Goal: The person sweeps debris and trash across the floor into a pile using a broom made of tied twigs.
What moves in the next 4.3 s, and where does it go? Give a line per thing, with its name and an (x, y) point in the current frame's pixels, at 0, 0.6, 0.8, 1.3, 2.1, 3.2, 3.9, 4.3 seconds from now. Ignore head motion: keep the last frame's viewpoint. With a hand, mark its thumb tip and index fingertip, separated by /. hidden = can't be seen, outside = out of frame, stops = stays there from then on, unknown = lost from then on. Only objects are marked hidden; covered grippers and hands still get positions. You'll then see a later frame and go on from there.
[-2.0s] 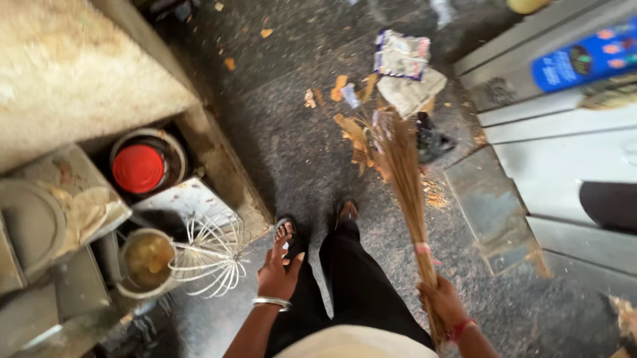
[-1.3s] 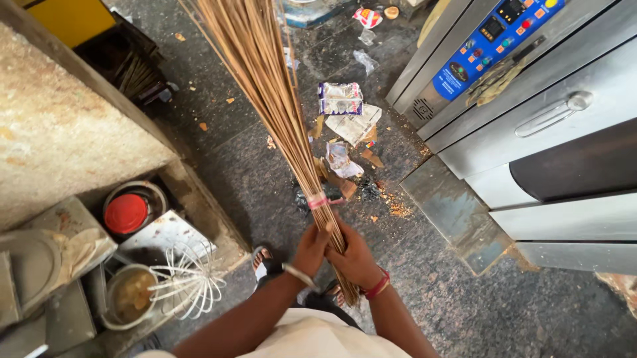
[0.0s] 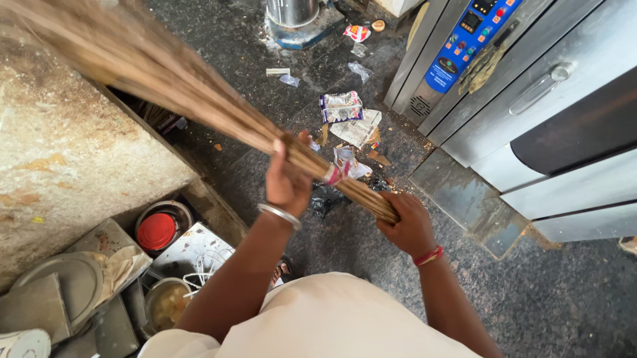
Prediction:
twig broom: (229, 114) (220, 148) (203, 134) (211, 145) (259, 162) (411, 196) (521, 349) (483, 341)
left hand: (283, 143)/(291, 133) (272, 151)/(267, 147) (248, 141)/(242, 135) (259, 147)/(252, 139) (350, 173)/(343, 169) (411, 253)/(394, 235) (398, 243)/(397, 242) (404, 188)/(404, 191)
right hand: (376, 217)/(380, 190) (487, 190)/(448, 170) (494, 175)/(461, 151) (524, 164)/(484, 138) (461, 188)/(423, 176) (433, 285)/(436, 264) (482, 353)/(481, 357) (441, 353)/outside

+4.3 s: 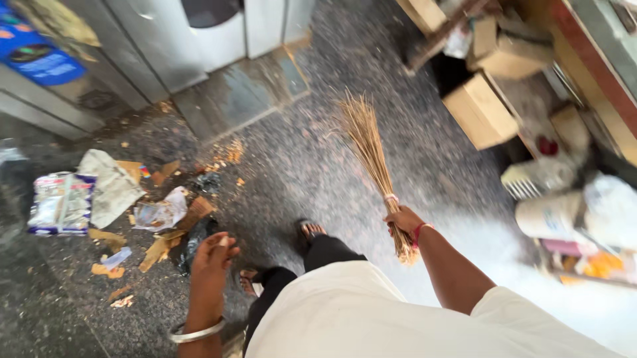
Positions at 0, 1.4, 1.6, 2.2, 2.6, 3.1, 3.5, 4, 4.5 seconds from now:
twig broom: (381, 177) (312, 166) (277, 207) (148, 278) (227, 263) (151, 302) outside (246, 165) (154, 209)
newspaper sheet: (110, 187) (110, 187) (110, 187) (110, 187) (110, 187) (110, 187) (110, 187) (110, 187) (44, 186)
black plastic bag: (197, 242) (197, 242) (197, 242) outside outside stops
square cardboard piece: hidden (127, 178) (127, 178) (127, 178) (127, 178) (127, 178) (127, 178) (127, 178) (113, 179)
left hand: (225, 244)/(227, 237) (253, 263)/(252, 263) (246, 282)/(247, 281) (190, 354)/(190, 351) (197, 356)/(199, 353) outside outside (178, 337)/(176, 338) (149, 215)/(133, 219)
right hand: (385, 219)/(389, 218) (322, 202)/(324, 190) (293, 232)/(296, 225) (209, 289)/(189, 283) (240, 283)/(242, 281) (179, 341)/(190, 330) outside (250, 213)/(249, 206) (198, 220)/(189, 217)

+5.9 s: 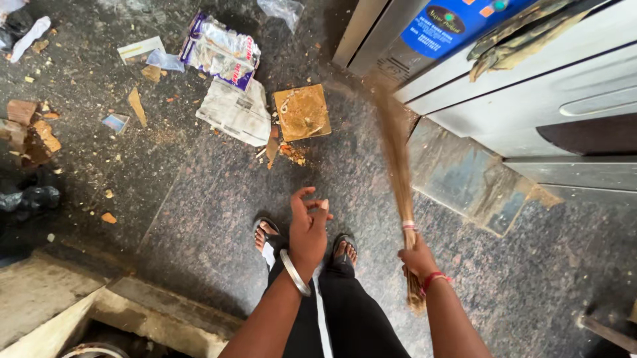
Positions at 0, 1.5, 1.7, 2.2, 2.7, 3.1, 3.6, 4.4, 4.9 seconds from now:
twig broom: (401, 189) (348, 215) (232, 183) (287, 190) (141, 134) (343, 190) (354, 150) (278, 53) outside
newspaper sheet: (235, 111) (61, 93) outside stops
clear plastic wrapper: (281, 11) (281, 11) (281, 11) (281, 11) (281, 11) (281, 11) (281, 11) outside outside
left hand: (325, 203)/(314, 189) (248, 225)/(242, 210) (224, 230)/(218, 218) (166, 242)/(163, 233) (140, 255)/(132, 243) (171, 247)/(166, 235) (216, 187)/(208, 171) (250, 57)/(241, 44) (206, 40)/(199, 32)
right hand: (399, 249)/(407, 223) (317, 267)/(325, 249) (248, 245)/(247, 229) (269, 245)/(273, 235) (192, 205)/(192, 185) (322, 211)/(324, 215) (349, 197)/(355, 179) (300, 99)/(304, 86) (322, 34)/(327, 42)

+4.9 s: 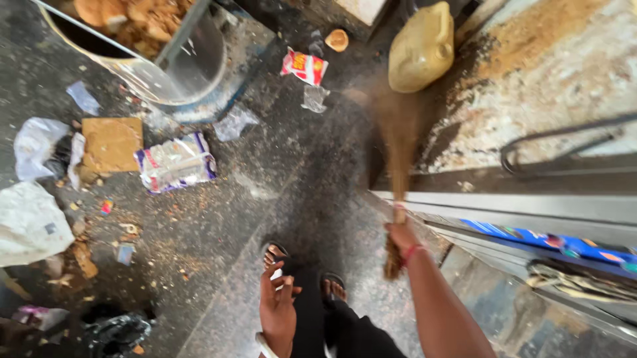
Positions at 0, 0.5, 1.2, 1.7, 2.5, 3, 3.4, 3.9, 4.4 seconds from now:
twig broom: (399, 174) (402, 138) (375, 82) (352, 40) (331, 45) (379, 54) (362, 109) (353, 110) (364, 87)
round bun piece: (337, 40) (337, 40) (337, 40) (337, 40) (337, 40) (337, 40) (337, 40) (337, 40) (311, 58)
left hand: (289, 281)/(280, 265) (252, 214)/(243, 198) (298, 139)/(290, 126) (283, 144)/(273, 125) (237, 132)/(224, 110) (248, 132)/(236, 108) (255, 138)/(243, 115) (249, 155)/(233, 137) (251, 155)/(237, 134)
right hand: (378, 217)/(381, 222) (378, 177)/(393, 179) (367, 124)/(377, 115) (370, 96)/(381, 84) (354, 85)/(355, 71) (405, 103)/(411, 87) (408, 162)/(413, 153) (413, 151)/(412, 130) (410, 113)/(409, 97)

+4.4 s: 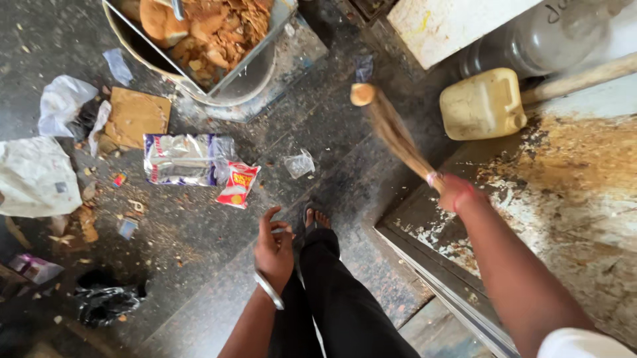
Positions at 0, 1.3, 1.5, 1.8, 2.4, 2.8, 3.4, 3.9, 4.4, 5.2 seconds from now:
twig broom: (408, 154) (383, 219) (248, 223) (147, 206) (206, 255) (183, 235) (76, 248) (203, 266) (110, 157) (122, 131)
purple and silver wrapper: (182, 159) (182, 159) (182, 159) (36, 197) (14, 177) stops
red and white wrapper: (238, 184) (238, 184) (238, 184) (155, 181) (66, 202) outside (23, 146) (56, 126) stops
square cardboard piece: (137, 117) (137, 117) (137, 117) (125, 125) (89, 148) (129, 113) stops
round bun piece: (362, 94) (230, 176) (230, 176) hidden hidden hidden hidden hidden hidden hidden
clear plastic wrapper: (223, 153) (223, 153) (223, 153) (80, 220) (62, 238) (9, 213) hidden hidden hidden hidden
left hand: (287, 232)/(278, 208) (233, 284)/(218, 269) (203, 310)/(189, 296) (177, 320)/(164, 305) (185, 332)/(168, 316) (186, 319)/(170, 306) (155, 355)/(147, 345) (124, 338)/(112, 327) (153, 279)/(143, 276) (159, 262)/(142, 256)
right hand: (445, 198)/(449, 180) (354, 254)/(354, 249) (250, 267)/(252, 264) (183, 261)/(186, 254) (218, 299)/(220, 282) (211, 317)/(215, 277) (120, 295)/(120, 282) (188, 265)/(199, 272) (140, 219)/(140, 212) (159, 172)/(164, 170)

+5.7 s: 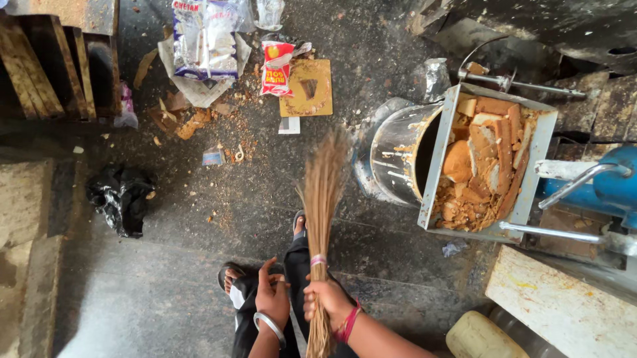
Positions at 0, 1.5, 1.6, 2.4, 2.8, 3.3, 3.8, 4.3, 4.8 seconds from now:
twig broom: (320, 229) (125, 270) (140, 244) (89, 286) (173, 273) (234, 243) (175, 219) (218, 275) (294, 142)
newspaper sheet: (202, 87) (202, 87) (202, 87) (202, 87) (202, 87) (176, 148) (193, 156) (193, 156) (268, 69)
red and white wrapper: (277, 68) (277, 68) (277, 68) (277, 68) (277, 68) (303, 63) (322, 45) stops
left hand: (281, 281)/(273, 260) outside outside outside outside outside outside outside outside
right hand: (307, 289)/(308, 279) (144, 284)/(150, 283) (154, 265)/(162, 263) (107, 299)/(115, 305) (199, 293)/(201, 291) (259, 277)/(262, 286) (199, 235)/(203, 238) (266, 326)/(260, 302) (313, 162)/(315, 157)

